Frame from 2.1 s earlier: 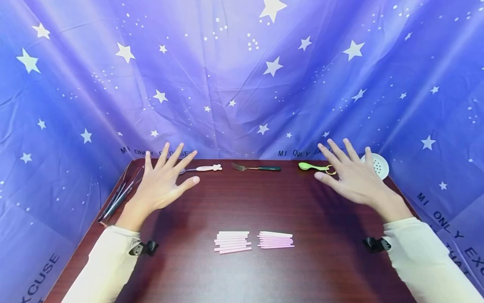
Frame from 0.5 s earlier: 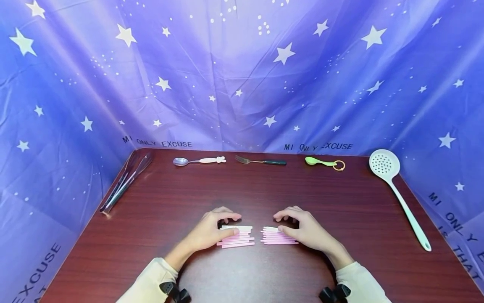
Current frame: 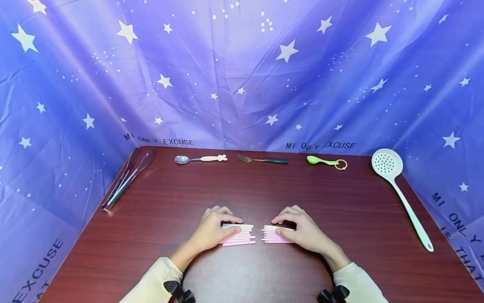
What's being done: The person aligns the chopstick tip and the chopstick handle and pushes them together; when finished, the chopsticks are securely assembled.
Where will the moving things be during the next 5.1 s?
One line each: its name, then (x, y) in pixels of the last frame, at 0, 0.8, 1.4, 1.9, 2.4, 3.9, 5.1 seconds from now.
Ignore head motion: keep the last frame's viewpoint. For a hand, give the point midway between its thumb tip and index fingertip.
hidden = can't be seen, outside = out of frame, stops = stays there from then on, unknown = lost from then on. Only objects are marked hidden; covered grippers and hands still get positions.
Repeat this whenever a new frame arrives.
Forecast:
cream chopstick handle: (237, 226) (237, 226) (236, 226) (234, 220) (239, 200) (243, 199) (245, 199)
cream chopstick tip: (280, 228) (280, 228) (281, 228) (285, 223) (284, 205) (277, 200) (277, 200)
left hand: (245, 228) (244, 230) (244, 228) (242, 221) (248, 203) (253, 201) (253, 203)
right hand: (278, 229) (278, 231) (279, 230) (281, 226) (280, 207) (273, 203) (272, 204)

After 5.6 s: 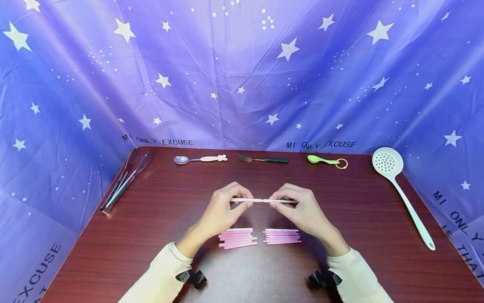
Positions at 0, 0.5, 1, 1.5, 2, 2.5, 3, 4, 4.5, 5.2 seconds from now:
cream chopstick handle: (246, 200) (246, 201) (247, 202) (248, 201) (247, 201) (245, 201) (219, 190) (198, 182) stops
cream chopstick tip: (278, 201) (277, 203) (278, 203) (278, 203) (280, 202) (279, 202) (250, 186) (222, 175) stops
left hand: (255, 203) (255, 204) (256, 204) (257, 205) (257, 205) (251, 204) (223, 191) (201, 183) (202, 185) (228, 204)
right hand: (274, 204) (272, 207) (272, 207) (271, 207) (274, 206) (274, 205) (283, 202) (282, 229) stops

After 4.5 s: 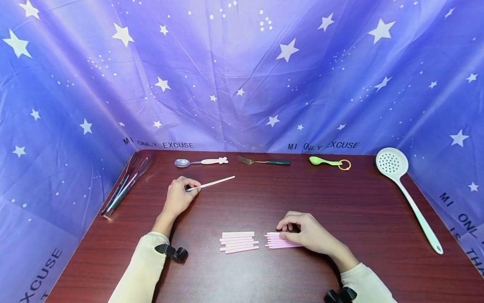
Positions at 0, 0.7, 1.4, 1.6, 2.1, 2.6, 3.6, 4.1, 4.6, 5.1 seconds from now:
cream chopstick handle: (238, 233) (238, 233) (238, 233) (239, 233) (238, 234) (238, 234) (242, 197) (245, 194) (245, 197) (245, 198)
cream chopstick tip: (283, 234) (283, 234) (283, 234) (284, 233) (284, 234) (282, 232) (293, 201) (290, 198) (285, 200) (283, 201)
left hand: (202, 188) (229, 207) (245, 236) (245, 237) (246, 238) (245, 237) (249, 199) (252, 196) (252, 199) (253, 201)
right hand: (283, 234) (283, 235) (281, 236) (281, 237) (281, 237) (281, 236) (290, 204) (286, 200) (281, 203) (278, 204)

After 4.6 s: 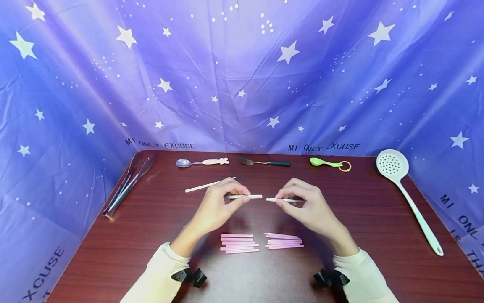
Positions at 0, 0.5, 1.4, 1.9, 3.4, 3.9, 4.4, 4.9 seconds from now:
cream chopstick handle: (245, 197) (246, 198) (248, 200) (250, 201) (248, 202) (249, 203) (246, 203) (245, 212)
cream chopstick tip: (285, 200) (283, 201) (282, 201) (282, 202) (283, 203) (282, 204) (280, 204) (281, 210)
left hand: (253, 199) (253, 201) (255, 203) (257, 204) (259, 205) (260, 206) (258, 207) (256, 216)
right hand: (281, 204) (278, 204) (277, 204) (276, 205) (276, 206) (275, 206) (273, 208) (275, 214)

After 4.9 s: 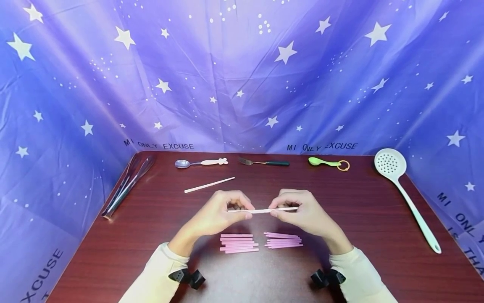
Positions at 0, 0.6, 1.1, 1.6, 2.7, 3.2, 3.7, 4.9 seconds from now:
cream chopstick handle: (244, 211) (230, 209) (201, 200) (202, 194) stops
cream chopstick tip: (280, 210) (267, 207) (232, 191) (227, 189) stops
left hand: (255, 216) (234, 213) (207, 202) (203, 197) (202, 194) (220, 205) (240, 228) (243, 241)
right hand: (274, 213) (274, 209) (287, 210) (289, 220) (288, 224) (283, 234) (282, 236) (281, 238)

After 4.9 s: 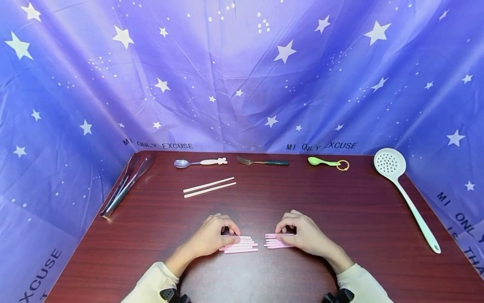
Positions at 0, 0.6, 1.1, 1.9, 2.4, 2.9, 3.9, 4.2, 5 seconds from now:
pink chopstick handle: (236, 237) (235, 233) (238, 210) (245, 200) stops
pink chopstick tip: (281, 235) (282, 232) (285, 214) (281, 203) stops
left hand: (242, 241) (242, 236) (245, 213) (252, 202) (253, 204) (253, 205) (256, 205) stops
right hand: (281, 238) (282, 234) (284, 216) (280, 206) (279, 206) (278, 205) stops

